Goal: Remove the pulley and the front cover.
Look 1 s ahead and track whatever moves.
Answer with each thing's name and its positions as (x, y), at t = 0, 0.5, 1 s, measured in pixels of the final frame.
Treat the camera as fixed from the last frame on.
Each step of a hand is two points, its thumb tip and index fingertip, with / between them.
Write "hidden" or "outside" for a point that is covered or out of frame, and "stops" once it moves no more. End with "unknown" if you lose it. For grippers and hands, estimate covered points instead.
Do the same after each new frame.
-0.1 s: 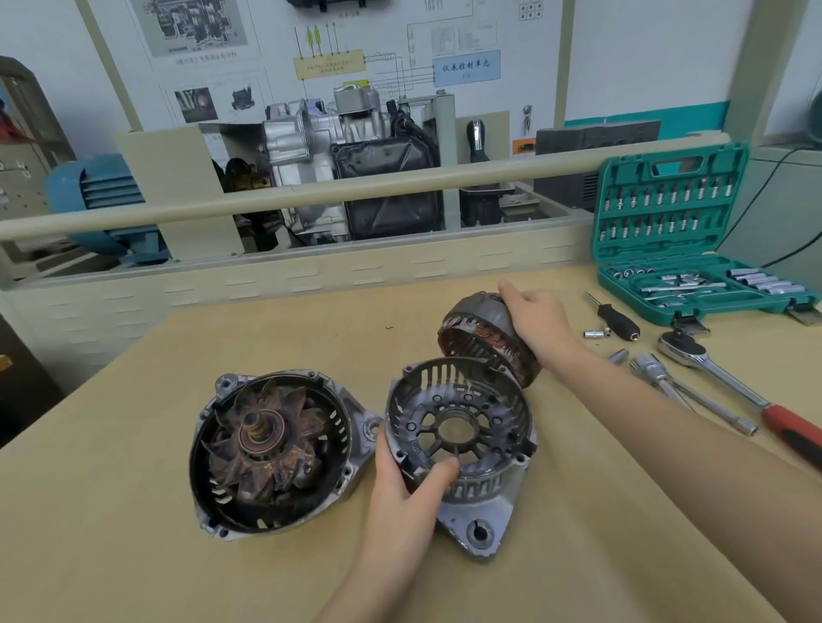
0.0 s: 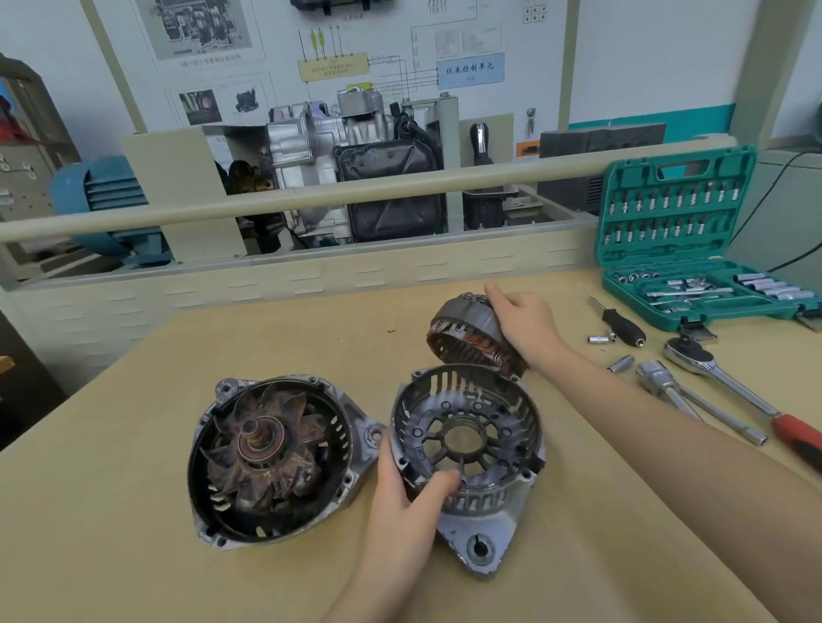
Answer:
stator ring with copper windings: (474, 337) (441, 346) (440, 351)
left hand: (455, 465)/(410, 407) (428, 483)/(398, 417) (429, 470)/(391, 419)
right hand: (484, 280)/(485, 322) (418, 364)/(456, 364) (437, 322)/(433, 345)

